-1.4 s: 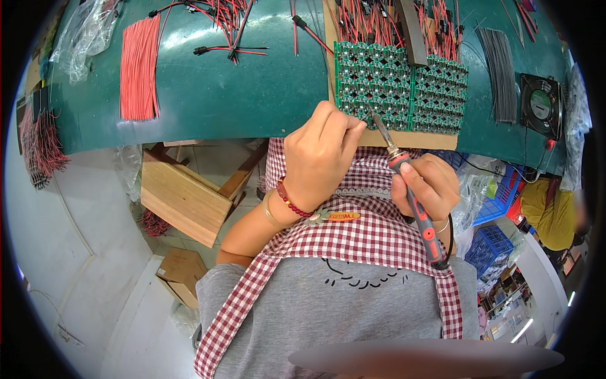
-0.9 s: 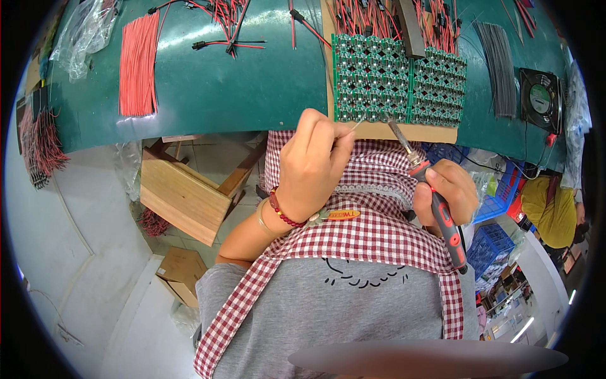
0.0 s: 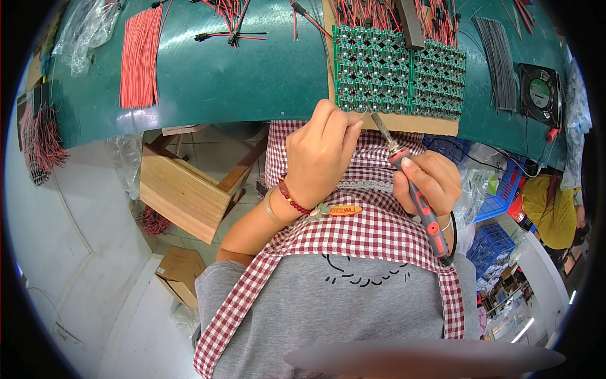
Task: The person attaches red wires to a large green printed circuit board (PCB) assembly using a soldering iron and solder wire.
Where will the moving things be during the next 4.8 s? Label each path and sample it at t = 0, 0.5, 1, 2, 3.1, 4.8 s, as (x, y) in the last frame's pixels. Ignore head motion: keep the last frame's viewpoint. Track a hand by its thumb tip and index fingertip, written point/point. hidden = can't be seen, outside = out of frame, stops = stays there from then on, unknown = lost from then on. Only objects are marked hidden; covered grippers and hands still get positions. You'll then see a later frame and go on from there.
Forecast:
red and gray soldering iron: (414, 186) (431, 188) (428, 184) (438, 186) (442, 171) (445, 154)
thin silver solder wire: (363, 115) (370, 120) (371, 118) (369, 113) (371, 103) (368, 86)
left hand: (352, 122)/(348, 123) (355, 129)/(353, 130) (359, 126)/(357, 126) (356, 118)/(356, 114) (358, 104)/(353, 106) (353, 90)/(351, 91)
right hand: (395, 170)/(404, 162) (417, 174)/(426, 166) (412, 166)/(422, 159) (423, 171)/(434, 162) (420, 149)/(430, 141) (421, 128)/(429, 123)

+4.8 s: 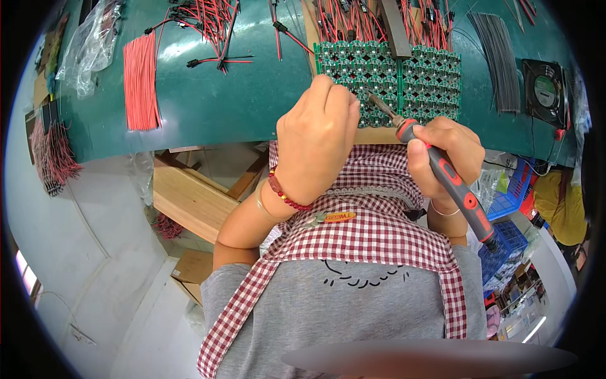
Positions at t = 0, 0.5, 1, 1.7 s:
red and gray soldering iron: (438, 164) (439, 160) (447, 154) (444, 150)
thin silver solder wire: (362, 97) (364, 96) (360, 86) (363, 84)
left hand: (348, 101)/(345, 103) (355, 105)/(348, 103) (343, 92)/(341, 91) (349, 89)/(348, 87)
right hand: (414, 137)/(421, 133) (416, 138)/(423, 133) (421, 128)/(430, 123) (416, 124)/(425, 118)

